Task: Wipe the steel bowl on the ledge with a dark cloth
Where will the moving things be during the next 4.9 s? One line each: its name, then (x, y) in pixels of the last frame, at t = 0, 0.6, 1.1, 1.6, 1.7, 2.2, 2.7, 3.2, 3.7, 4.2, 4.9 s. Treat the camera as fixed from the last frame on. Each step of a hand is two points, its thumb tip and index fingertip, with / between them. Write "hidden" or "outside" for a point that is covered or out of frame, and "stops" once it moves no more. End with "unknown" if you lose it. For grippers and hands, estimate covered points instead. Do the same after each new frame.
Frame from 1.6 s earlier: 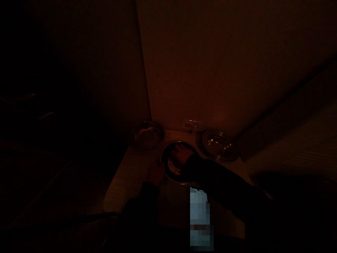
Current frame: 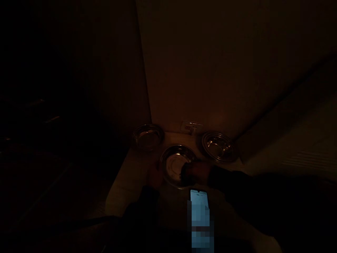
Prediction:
dark cloth: (186, 171) (169, 167) (185, 150) (184, 179) (171, 178) (165, 163) (195, 166) (194, 173) (208, 172) (212, 169) (186, 161)
right hand: (186, 181)/(180, 181) (172, 170)/(166, 166) (184, 152)/(178, 148) (186, 185)/(179, 185) (177, 184)/(170, 185) (168, 167)/(163, 163) (196, 156)/(189, 153) (197, 183)/(198, 153) (220, 166)/(210, 159) (217, 169)/(212, 156) (185, 170)/(179, 156)

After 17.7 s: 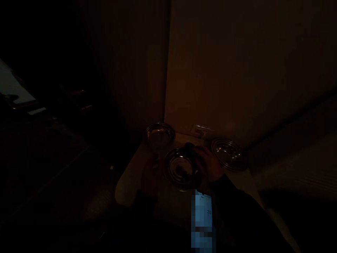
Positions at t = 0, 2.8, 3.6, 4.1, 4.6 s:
dark cloth: (191, 155) hidden (172, 166) (192, 159) (185, 167)
left hand: (163, 159)/(159, 154) (164, 167)/(166, 163) (164, 168)/(166, 165) (165, 167)/(167, 163) (167, 167)/(168, 163)

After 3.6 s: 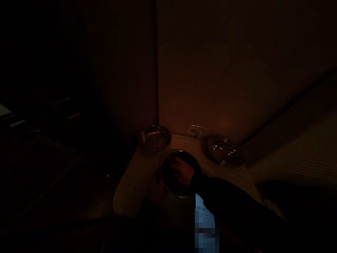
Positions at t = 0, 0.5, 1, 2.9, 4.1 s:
steel bowl: (181, 173) (180, 173) (182, 171) (182, 164) (183, 166)
dark cloth: (171, 169) (190, 160) (183, 169) (185, 173) (208, 173)
right hand: (172, 173)/(165, 170) (194, 161)/(190, 159) (184, 169)/(179, 167) (190, 172)/(185, 163) (204, 168)/(202, 167)

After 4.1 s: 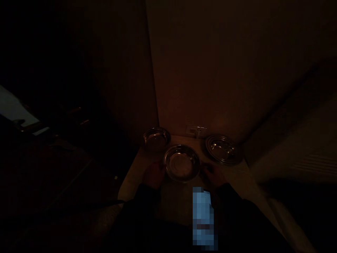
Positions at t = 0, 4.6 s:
steel bowl: (182, 164) (219, 151)
right hand: (202, 166)/(201, 165) (239, 151)/(234, 150)

